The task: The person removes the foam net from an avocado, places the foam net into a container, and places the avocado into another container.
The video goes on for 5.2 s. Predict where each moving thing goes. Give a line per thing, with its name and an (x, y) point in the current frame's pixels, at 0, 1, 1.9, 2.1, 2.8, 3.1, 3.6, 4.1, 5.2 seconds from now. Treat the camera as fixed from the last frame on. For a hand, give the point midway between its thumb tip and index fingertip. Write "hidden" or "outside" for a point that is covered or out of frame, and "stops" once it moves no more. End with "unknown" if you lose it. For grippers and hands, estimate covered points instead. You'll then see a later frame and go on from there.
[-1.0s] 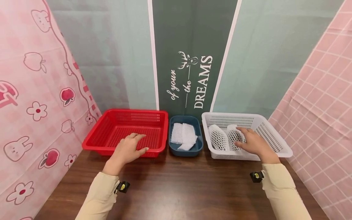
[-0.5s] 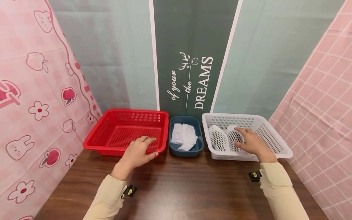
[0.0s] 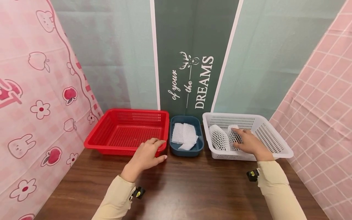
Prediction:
dark green avocado: (235, 139) (235, 139) (234, 138) (233, 138) (237, 133) (236, 133) (232, 133) (223, 136) (205, 146)
white foam net: (234, 137) (234, 137) (233, 136) (233, 136) (237, 131) (236, 130) (231, 131) (223, 133) (203, 145)
left hand: (168, 152) (181, 158) (185, 165) (185, 165) (183, 158) (182, 157) (176, 158) (168, 159) (157, 165)
right hand: (238, 138) (234, 139) (234, 140) (234, 139) (238, 134) (237, 134) (233, 136) (225, 139) (206, 152)

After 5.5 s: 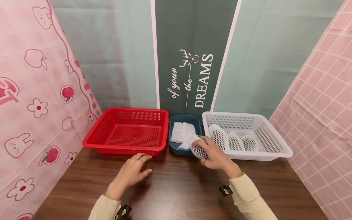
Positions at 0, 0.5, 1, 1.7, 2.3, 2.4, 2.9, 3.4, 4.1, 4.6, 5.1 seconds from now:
dark green avocado: (200, 149) (192, 152) (187, 157) (181, 163) (180, 166) (181, 166) (184, 164) stops
white foam net: (198, 147) (190, 151) (185, 156) (180, 162) (179, 165) (179, 164) (182, 163) (185, 164) stops
left hand: (153, 166) (149, 168) (144, 168) (140, 169) (141, 171) (141, 172) (145, 173) (159, 171) (167, 167) (171, 163) (173, 163)
right hand: (202, 154) (195, 156) (190, 163) (185, 170) (185, 170) (185, 170) (187, 167) (193, 166) (198, 167) stops

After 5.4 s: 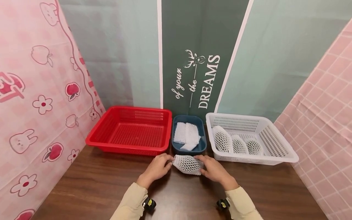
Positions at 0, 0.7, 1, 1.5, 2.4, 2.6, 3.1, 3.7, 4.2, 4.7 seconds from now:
dark green avocado: (188, 164) (187, 165) (187, 167) (187, 167) (185, 167) (184, 167) (181, 167) stops
left hand: (176, 164) (179, 167) (181, 169) (183, 169) (181, 169) (179, 170) (178, 169) (178, 169) stops

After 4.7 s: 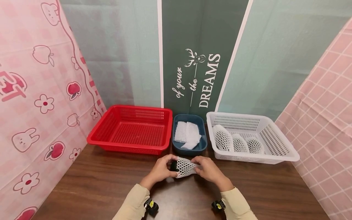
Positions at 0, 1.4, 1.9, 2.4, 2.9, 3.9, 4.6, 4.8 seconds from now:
dark green avocado: (180, 167) (174, 165) (169, 165) (166, 165) (157, 164) (142, 164) (137, 165) (136, 165)
white foam net: (186, 167) (191, 165) (195, 166) (195, 165) (191, 159) (189, 135) (186, 134) (185, 132)
left hand: (181, 169) (177, 168) (169, 168) (167, 168) (157, 167) (142, 167) (137, 167) (136, 167)
right hand: (197, 168) (204, 166) (210, 166) (209, 165) (205, 160) (202, 137) (196, 133) (195, 135)

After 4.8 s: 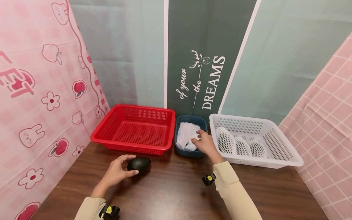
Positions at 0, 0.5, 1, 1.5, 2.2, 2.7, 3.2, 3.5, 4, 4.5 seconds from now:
dark green avocado: (139, 164) (142, 165) (143, 159) (148, 148) (149, 140) (151, 137) (149, 125) stops
left hand: (139, 166) (142, 167) (144, 161) (148, 151) (151, 141) (152, 136) (151, 139) (154, 144) (158, 148) (165, 150)
right hand: (198, 136) (195, 142) (187, 146) (180, 146) (172, 147) (167, 144) (168, 146) (169, 148) (177, 147) (184, 148)

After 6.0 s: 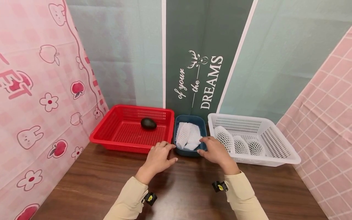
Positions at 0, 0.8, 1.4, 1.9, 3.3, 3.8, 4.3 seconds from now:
avocado in white foam net: (224, 138) (224, 138) (224, 138) (221, 138) (222, 136) (224, 129) (222, 131)
left hand: (179, 155) (187, 158) (190, 162) (191, 164) (189, 164) (192, 157) (190, 157)
right hand: (203, 147) (216, 145) (223, 144) (227, 139) (228, 138) (230, 132) (228, 133)

